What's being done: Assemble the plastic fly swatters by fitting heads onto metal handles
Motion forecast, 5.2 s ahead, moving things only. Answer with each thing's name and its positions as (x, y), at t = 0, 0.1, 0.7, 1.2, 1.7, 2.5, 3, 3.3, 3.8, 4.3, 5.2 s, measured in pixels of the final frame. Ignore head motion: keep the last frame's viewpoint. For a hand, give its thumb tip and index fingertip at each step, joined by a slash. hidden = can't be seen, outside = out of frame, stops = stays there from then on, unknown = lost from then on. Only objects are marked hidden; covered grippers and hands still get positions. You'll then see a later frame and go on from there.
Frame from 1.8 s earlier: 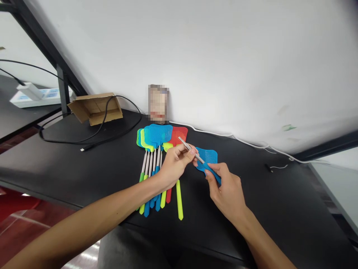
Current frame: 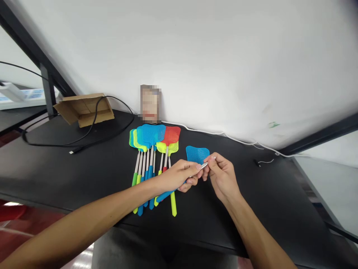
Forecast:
metal handle with blue grip: (183, 181) (186, 180) (187, 181) (181, 183) (192, 180) (179, 184) (175, 170) (177, 176) (182, 178) (184, 179) (180, 182)
blue swatter head: (197, 155) (197, 155) (197, 155) (197, 155) (197, 155) (197, 155) (199, 158) (202, 165) (230, 141) (229, 142) (225, 144)
left hand: (204, 166)/(199, 179) (205, 166)/(199, 179) (204, 169)/(198, 182) (203, 165)/(198, 179) (206, 171)/(197, 185) (202, 167)/(197, 182) (186, 146)/(189, 159) (191, 151)/(197, 161) (201, 161)/(201, 167) (203, 166)/(203, 168) (201, 167)/(206, 171)
right hand: (210, 156)/(206, 163) (215, 153)/(211, 161) (228, 148)/(224, 157) (205, 158)/(202, 167) (238, 146)/(235, 155) (205, 161)/(203, 170) (197, 157)/(210, 145) (200, 159)/(209, 150) (236, 143)/(231, 151) (235, 145)/(230, 151) (230, 148)/(227, 154)

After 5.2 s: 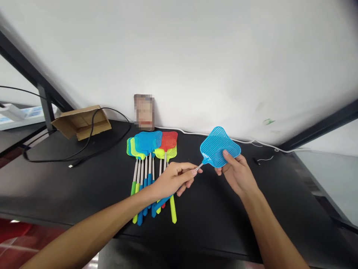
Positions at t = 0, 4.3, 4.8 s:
blue swatter head: (219, 147) (207, 158) (207, 158)
left hand: (197, 171)/(203, 175) (163, 125)/(169, 120) (166, 147)/(164, 152)
right hand: (224, 151)/(222, 157) (282, 144)/(282, 129) (206, 158)/(205, 164)

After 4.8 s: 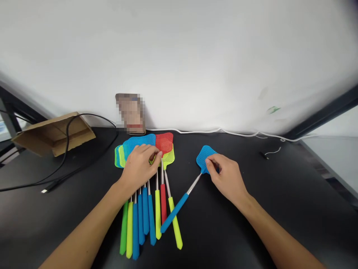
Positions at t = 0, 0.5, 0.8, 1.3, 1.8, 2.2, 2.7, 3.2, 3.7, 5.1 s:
metal handle with blue grip: (183, 200) (183, 201) (182, 202) (184, 200) (185, 200) (188, 197) (192, 192) (213, 196) (195, 203) (195, 203)
blue swatter head: (206, 158) (207, 158) (208, 159) (209, 157) (210, 155) (211, 155) (212, 153) (203, 149) (185, 152) (185, 152)
red swatter head: (164, 143) (164, 143) (164, 143) (164, 145) (167, 141) (168, 146) (169, 142) (171, 132) (161, 139) (200, 124)
telescopic metal rod: (162, 174) (162, 174) (162, 174) (162, 169) (165, 169) (166, 171) (167, 171) (173, 170) (184, 173) (210, 151)
red handle grip: (163, 204) (163, 204) (163, 204) (162, 205) (163, 207) (164, 208) (164, 206) (171, 209) (211, 212) (222, 193)
left hand: (160, 154)/(158, 160) (162, 161)/(156, 167) (162, 161)/(155, 168) (167, 166)/(156, 173) (166, 165)/(158, 176) (169, 167)/(159, 177) (169, 166)/(159, 177) (173, 161)/(171, 177) (185, 170)/(188, 179) unknown
right hand: (209, 161)/(208, 168) (203, 162)/(202, 168) (203, 167)/(200, 172) (202, 168)/(198, 171) (195, 175)/(196, 176) (197, 173)/(200, 176) (199, 173)/(204, 171) (210, 172)/(205, 167) (190, 189)/(191, 200) (207, 158)/(204, 169)

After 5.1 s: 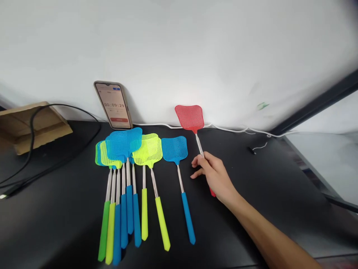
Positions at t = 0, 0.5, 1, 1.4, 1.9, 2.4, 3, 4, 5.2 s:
red swatter head: (190, 117) (189, 115) (174, 108) (154, 116) (100, 105) (167, 105) (184, 119) (210, 149) (197, 154)
telescopic metal rod: (200, 146) (199, 146) (191, 149) (180, 159) (149, 144) (165, 175) (177, 183) (164, 205) (150, 190)
red handle grip: (211, 189) (213, 191) (205, 191) (197, 190) (178, 184) (202, 164) (201, 161) hidden hidden
right hand: (197, 154)/(194, 164) (197, 154)/(194, 164) (192, 163)/(189, 172) (189, 170)/(176, 179) (182, 185)/(174, 197) (203, 153)/(193, 156) (197, 158)/(191, 157) (198, 164)/(202, 179) (200, 156)/(210, 167)

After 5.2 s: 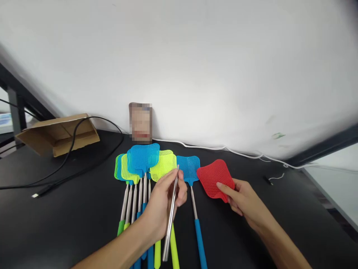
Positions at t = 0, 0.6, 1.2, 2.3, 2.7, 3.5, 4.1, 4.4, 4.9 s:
red swatter head: (216, 179) (208, 188) stops
telescopic metal rod: (171, 212) (197, 209) (213, 199) (217, 201) (204, 201) (178, 173) (181, 174) stops
red handle grip: hidden (235, 184) (229, 185) (230, 186) (230, 186) (229, 179) (222, 207) (225, 208) (222, 207)
left hand: (179, 168)/(184, 179) (190, 171)/(194, 181) (208, 197)/(204, 179) (187, 204)/(196, 207) (207, 199)/(204, 211) (171, 160)/(177, 167) (173, 160)/(179, 168) (175, 162)/(181, 168) (180, 165)/(184, 170)
right hand: (217, 180)/(227, 194) (231, 181)/(233, 174) (221, 186)/(224, 189) (217, 195)/(223, 207) (208, 208)/(210, 217) (229, 182)/(227, 182) (219, 205)/(213, 201) (219, 204)/(215, 200) (217, 203)/(214, 196)

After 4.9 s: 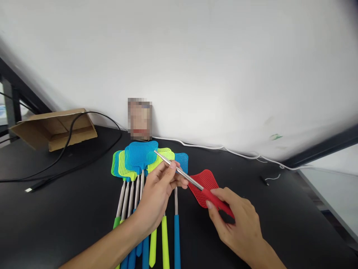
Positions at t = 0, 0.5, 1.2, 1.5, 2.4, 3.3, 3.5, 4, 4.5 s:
telescopic metal rod: (181, 172) (184, 175) (186, 182) (187, 182) (207, 192) (222, 194) (211, 199) (212, 200) (209, 201)
red handle grip: (218, 203) (214, 203) (212, 209) (204, 204) (159, 251) (160, 257) (160, 256) (159, 257) (155, 254)
left hand: (178, 161)/(181, 167) (190, 173)/(193, 179) (197, 185)/(202, 190) (197, 185)/(202, 192) (206, 197)/(207, 214) (211, 206)/(214, 223) (209, 204)/(210, 220) (211, 204)/(211, 224) (208, 202)/(208, 220)
right hand: (213, 200)/(211, 193) (211, 202)/(207, 198) (208, 208)/(203, 207) (204, 209)/(201, 211) (215, 190)/(213, 199) (242, 173)/(241, 180) (224, 184)/(222, 191) (225, 185)/(221, 195) (210, 195)/(207, 200)

